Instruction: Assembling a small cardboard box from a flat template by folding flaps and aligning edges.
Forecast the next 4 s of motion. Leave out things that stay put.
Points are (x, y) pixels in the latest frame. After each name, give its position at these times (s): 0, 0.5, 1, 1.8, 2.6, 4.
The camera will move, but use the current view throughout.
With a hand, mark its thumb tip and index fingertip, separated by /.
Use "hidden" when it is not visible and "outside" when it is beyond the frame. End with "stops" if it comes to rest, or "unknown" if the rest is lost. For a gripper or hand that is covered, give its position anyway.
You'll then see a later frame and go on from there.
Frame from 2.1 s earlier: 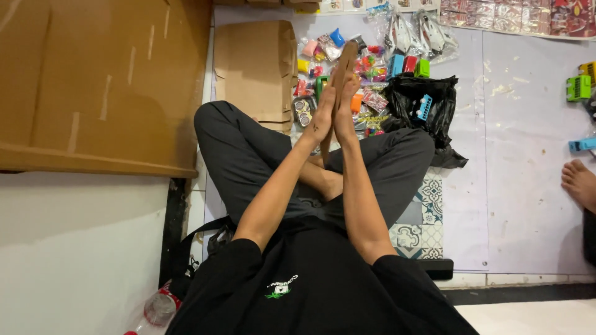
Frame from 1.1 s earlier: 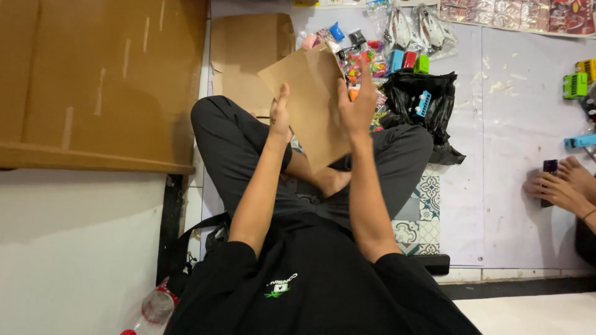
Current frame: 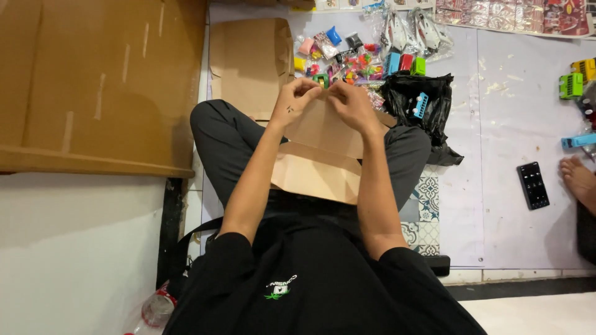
brown cardboard box template: (324, 144) (311, 144) (313, 139) (316, 135) (322, 129) (330, 127)
left hand: (323, 88)/(322, 84) (301, 84)/(303, 88) (302, 99)/(305, 94) (311, 94)/(314, 97) (315, 94)/(315, 93) (317, 101)/(312, 97)
right hand: (328, 101)/(326, 93) (310, 91)/(308, 83) (319, 85)/(317, 73) (323, 87)/(322, 87) (318, 93)/(323, 94) (333, 93)/(330, 97)

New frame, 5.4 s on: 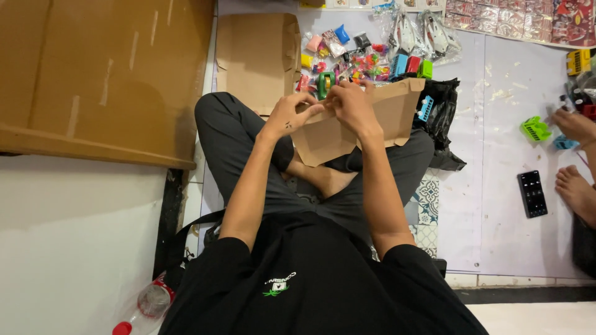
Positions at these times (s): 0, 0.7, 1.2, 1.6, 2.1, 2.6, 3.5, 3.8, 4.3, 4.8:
brown cardboard box template: (346, 126) (350, 114) (342, 115) (311, 85) (341, 95) (335, 118) (330, 128) (326, 127) (321, 132) (317, 118)
left hand: (325, 108)/(322, 106) (315, 91)/(313, 90) (291, 79)/(299, 77) (260, 74)/(267, 73) (257, 75)/(258, 74) (339, 65)/(342, 66) (334, 87)/(333, 89) (325, 77)/(321, 83) (342, 109)/(340, 106) (337, 87)/(338, 90)
right hand: (331, 101)/(330, 102) (329, 89)/(326, 88) (325, 83)/(325, 73) (371, 93)/(381, 97) (380, 89)/(393, 70) (367, 98)/(355, 78) (346, 102)/(346, 100) (366, 103)/(357, 102) (359, 109)/(356, 108) (370, 109)/(372, 112)

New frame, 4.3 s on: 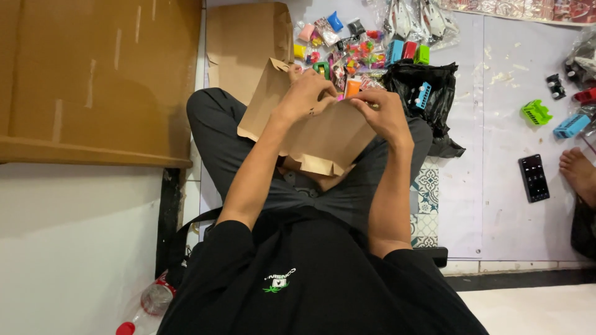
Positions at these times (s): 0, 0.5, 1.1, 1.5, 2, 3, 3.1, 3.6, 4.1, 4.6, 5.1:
brown cardboard box template: (315, 126) (309, 112) (301, 100) (301, 96) (362, 97) (341, 115) (339, 115) (345, 116) (347, 119) (341, 119) (340, 117)
left hand: (335, 101)/(334, 98) (329, 79)/(329, 82) (351, 81)/(351, 86) (357, 73)/(355, 78) (353, 50)/(369, 20) (290, 77)/(297, 72) (292, 71)/(296, 67) (296, 71)/(302, 58) (304, 77)/(308, 80) (317, 78)/(317, 78) (323, 78)/(320, 78)
right hand: (352, 100)/(348, 99) (363, 100)/(365, 103) (367, 86)/(363, 93) (368, 84)/(377, 62) (404, 60)/(403, 42) (320, 78)/(317, 70) (317, 81)/(314, 70) (297, 82)/(305, 68) (322, 79)/(336, 68) (331, 78)/(352, 71) (331, 77)/(352, 70)

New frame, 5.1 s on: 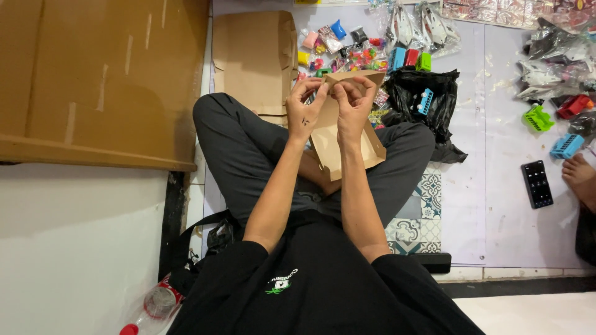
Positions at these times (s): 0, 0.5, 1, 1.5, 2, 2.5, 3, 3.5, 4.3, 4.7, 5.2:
brown cardboard box template: (345, 123) (347, 124) (346, 124) (347, 123) (349, 120) (352, 110) (354, 99) (353, 97) (335, 94) (338, 95) (328, 100)
left hand: (329, 85)/(326, 85) (325, 85)/(323, 85) (324, 87)/(322, 87) (310, 83)/(314, 75) (304, 87)/(315, 79) (303, 89)/(309, 83) (294, 83)/(305, 76) (297, 80)/(307, 67) (293, 44)/(297, 19) (352, 64)/(350, 52) (386, 79)/(380, 71)
right hand: (337, 84)/(357, 77) (337, 86)/(345, 80) (333, 87)/(340, 82) (331, 90)/(340, 82) (314, 91)/(320, 84) (315, 91)/(313, 85) (307, 91)/(307, 87) (310, 95)/(300, 80) (401, 79)/(390, 68) (393, 87)/(385, 87) (363, 94)/(375, 89)

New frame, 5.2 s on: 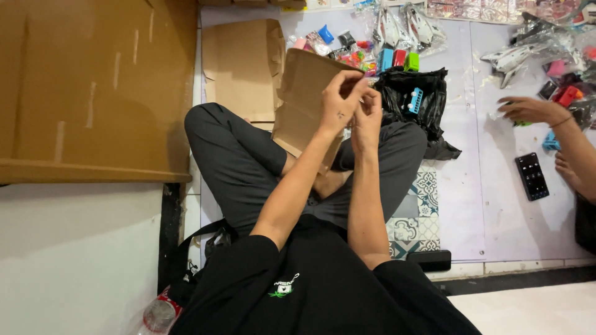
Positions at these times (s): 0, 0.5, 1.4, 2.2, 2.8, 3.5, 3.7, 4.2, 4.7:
brown cardboard box template: (315, 104) (313, 116) (314, 117) (314, 116) (315, 115) (315, 116) (315, 114) (311, 113) (310, 113)
left hand: (369, 80)/(363, 73) (334, 99)/(334, 96) (334, 99)/(332, 94) (335, 99)/(333, 96) (338, 97)/(337, 94) (335, 99)/(334, 95) (334, 97)/(333, 92) (333, 96)/(333, 94) (339, 97)/(337, 93)
right hand: (349, 95)/(360, 90) (331, 107)/(339, 101) (337, 101)/(341, 101) (339, 96)/(342, 95) (342, 97)/(343, 93) (340, 98)/(341, 97) (337, 98)/(339, 96) (341, 94)/(343, 93) (341, 93)/(344, 89)

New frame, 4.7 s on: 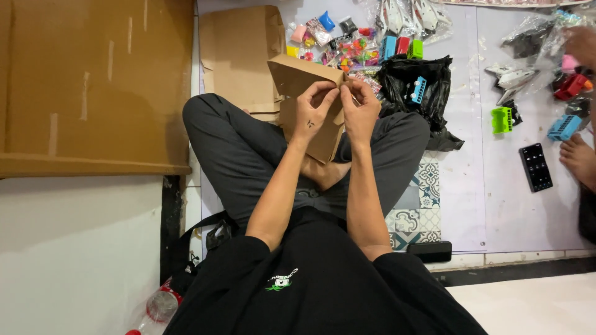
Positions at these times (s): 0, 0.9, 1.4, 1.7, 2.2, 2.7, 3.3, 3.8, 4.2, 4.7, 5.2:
brown cardboard box template: (310, 106) (313, 105) (310, 104) (306, 102) (306, 103) (314, 102) (306, 91) (310, 84) (326, 68) (327, 58) (343, 84)
left hand: (340, 90)/(338, 86) (337, 92)/(338, 89) (333, 87)/(333, 82) (326, 85)/(328, 84) (327, 85)/(327, 83) (326, 87)/(327, 80) (329, 73)/(326, 69) (330, 69)/(335, 63) (305, 74)/(307, 70) (341, 103)/(346, 96) (331, 102)/(338, 110)
right hand: (343, 86)/(345, 82) (341, 89)/(343, 86) (338, 88)/(343, 87) (335, 88)/(339, 87) (331, 87)/(333, 84) (330, 89)/(334, 86) (329, 93)/(349, 69) (324, 95)/(352, 65) (370, 89)/(381, 77) (371, 91)/(380, 75) (379, 88)/(382, 83)

